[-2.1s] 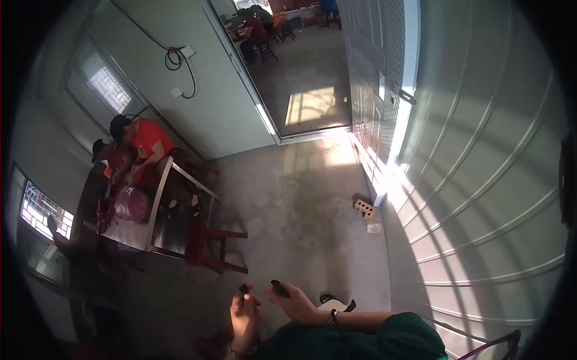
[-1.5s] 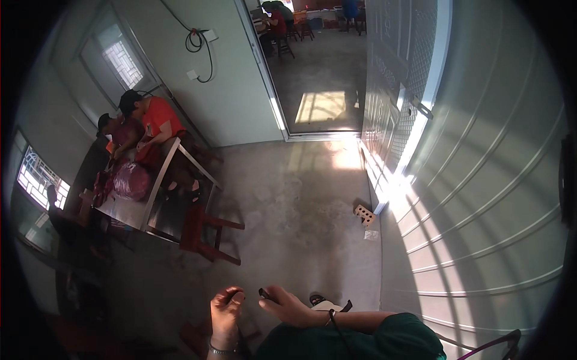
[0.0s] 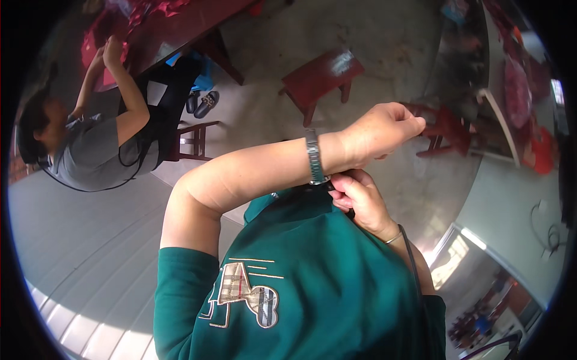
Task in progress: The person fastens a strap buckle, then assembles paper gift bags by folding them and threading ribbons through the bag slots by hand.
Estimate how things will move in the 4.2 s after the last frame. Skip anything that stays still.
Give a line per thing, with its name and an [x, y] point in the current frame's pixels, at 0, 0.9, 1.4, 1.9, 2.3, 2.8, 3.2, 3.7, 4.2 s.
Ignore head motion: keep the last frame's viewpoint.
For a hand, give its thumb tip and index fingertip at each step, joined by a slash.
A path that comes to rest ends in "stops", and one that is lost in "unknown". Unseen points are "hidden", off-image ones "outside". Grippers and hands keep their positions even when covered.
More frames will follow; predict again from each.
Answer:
left hand: [424, 122]/[414, 134] [362, 86]/[355, 79] [233, 50]/[258, 45] [258, 63]/[261, 62] [271, 61]/[270, 54] [297, 64]/[284, 47] [329, 60]/[290, 33] [319, 84]/[318, 70] [240, 83]/[245, 76]
right hand: [333, 179]/[330, 183] [373, 73]/[371, 76] [330, 53]/[324, 59] [299, 39]/[295, 43] [298, 41]/[300, 40] [306, 51]/[305, 49] [317, 68]/[302, 44] [341, 75]/[312, 61] [345, 71]/[318, 69]

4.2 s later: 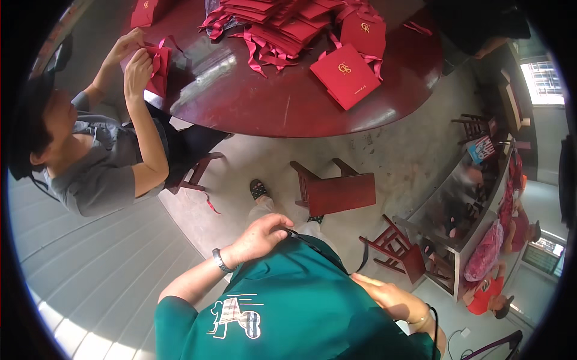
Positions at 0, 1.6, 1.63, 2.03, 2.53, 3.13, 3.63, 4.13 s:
red paper gift bag with gold logo: [345, 76] [345, 76] [345, 76] [345, 76] [344, 75] [341, 85] [326, 125] [293, 101]
pink satin ribbon: hidden hidden hidden hidden hidden hidden [276, 61] [317, 52]
left hand: [284, 234]/[290, 226] [348, 138]/[351, 131] [345, 133]/[347, 127] [313, 91]/[308, 79] [325, 68]/[310, 55] [328, 75]/[325, 63] [314, 106]/[308, 107] [271, 81]/[266, 81]
right hand: [363, 302]/[350, 286] [406, 124]/[400, 122] [405, 127]/[399, 125] [401, 160]/[395, 157] [388, 100]/[383, 96] [348, 63]/[346, 55] [300, 63]/[290, 59] [337, 59]/[331, 59]

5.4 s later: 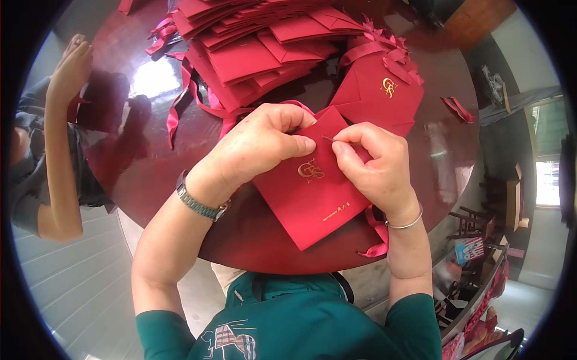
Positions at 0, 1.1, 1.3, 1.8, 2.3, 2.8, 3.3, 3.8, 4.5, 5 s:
red paper gift bag with gold logo: [312, 182] [319, 187] [319, 187] [320, 186] [318, 191] [315, 196] [319, 190] [320, 191] [323, 199] [322, 200]
pink satin ribbon: [376, 225] [375, 224] [374, 223] [372, 220] [371, 233] [368, 229] [369, 232] [363, 229] [358, 227] [348, 221]
left hand: [313, 146]/[316, 137] [318, 150]/[316, 140] [315, 143]/[314, 135] [316, 150]/[315, 140] [312, 168]/[322, 151] [312, 164]/[327, 152] [313, 147]/[320, 136] [317, 147]/[321, 140] [312, 156]/[314, 140] [307, 155]/[311, 147]
right hand: [339, 146]/[340, 141] [341, 146]/[345, 145] [340, 143]/[342, 138] [343, 128]/[346, 123] [343, 138]/[353, 135] [343, 135]/[349, 131] [342, 147]/[344, 144] [336, 148]/[341, 149] [338, 152]/[338, 152] [330, 150]/[334, 152]

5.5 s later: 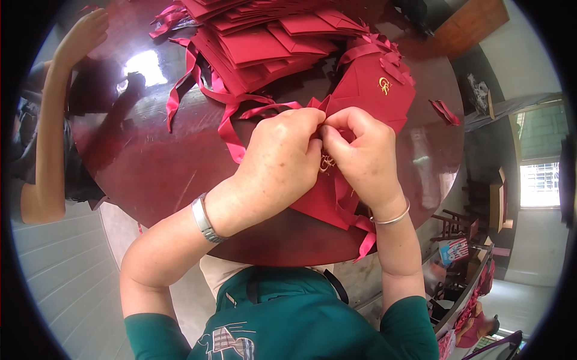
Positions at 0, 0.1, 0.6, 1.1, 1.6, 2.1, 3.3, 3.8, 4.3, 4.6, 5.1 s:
red paper gift bag with gold logo: [325, 178] [321, 179] [319, 195] [313, 206] [308, 209] [331, 166] [320, 178] [322, 179] [326, 185] [327, 186] [322, 172]
pink satin ribbon: [343, 198] [343, 194] [325, 213] [324, 210] [334, 195] [334, 180] [336, 173] [341, 168] [345, 166] [343, 164] [341, 142]
left hand: [309, 137]/[320, 122] [312, 135]/[321, 118] [311, 140]/[323, 136] [314, 135]/[319, 135] [287, 98]/[291, 92] [307, 135]/[298, 127] [305, 128]/[306, 123] [311, 130]/[318, 127] [308, 144]/[322, 137] [310, 145]/[324, 136] [313, 131]/[313, 128]
right hand: [327, 128]/[329, 126] [330, 127]/[329, 124] [339, 145]/[339, 131] [339, 156]/[345, 151] [347, 160]/[352, 156] [358, 119]/[358, 111] [339, 135]/[340, 130] [344, 136]/[344, 124] [351, 132]/[352, 127] [348, 131]/[349, 126] [330, 145]/[338, 137]

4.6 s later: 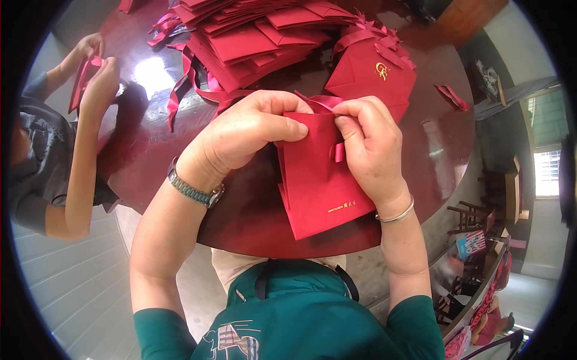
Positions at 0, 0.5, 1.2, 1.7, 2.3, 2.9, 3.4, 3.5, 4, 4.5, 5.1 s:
red paper gift bag with gold logo: [323, 175] [317, 160] [323, 152] [325, 150] [322, 147] [322, 150] [321, 149] [319, 149] [318, 150] [337, 159] [342, 169]
pink satin ribbon: [339, 151] [334, 128] [349, 140] [347, 136] [342, 129] [348, 134] [342, 124] [343, 123] [367, 112] [346, 134] [338, 153]
left hand: [301, 133]/[317, 123] [304, 119]/[306, 117] [310, 134]/[305, 120] [303, 130]/[307, 121] [298, 121]/[299, 110] [304, 126]/[302, 113] [302, 117]/[296, 109] [301, 117]/[296, 109] [306, 121]/[303, 112] [314, 132]/[323, 122] [320, 141]/[327, 131]
right hand: [341, 118]/[341, 111] [323, 132]/[330, 123] [326, 127]/[331, 126] [322, 126]/[326, 125] [322, 125]/[323, 117] [326, 124]/[326, 118] [326, 117]/[329, 113] [324, 117]/[328, 111] [320, 117]/[323, 114] [353, 98]/[365, 97] [347, 118]/[354, 125]

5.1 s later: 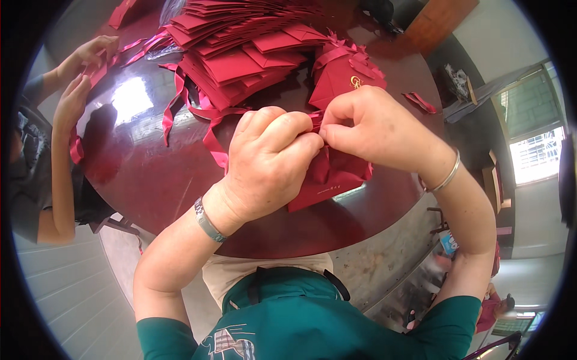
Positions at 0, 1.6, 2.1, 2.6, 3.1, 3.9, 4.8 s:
red paper gift bag with gold logo: [326, 171] [350, 212] [349, 203] [324, 189] [298, 188] [285, 198] [288, 205]
pink satin ribbon: [323, 157] [353, 204] [350, 192] [332, 156] [340, 120] [316, 136] [317, 165]
left hand: [307, 148]/[313, 140] [319, 191]/[333, 186] [317, 188]/[329, 185] [321, 163]/[334, 138] [342, 177]/[338, 160] [344, 203]/[342, 191] [291, 166]/[293, 134]
right hand: [329, 129]/[334, 134] [369, 105]/[346, 102] [357, 80]/[333, 77] [366, 80]/[352, 73] [351, 79]/[338, 77] [305, 85]/[291, 87] [326, 139]/[330, 134]

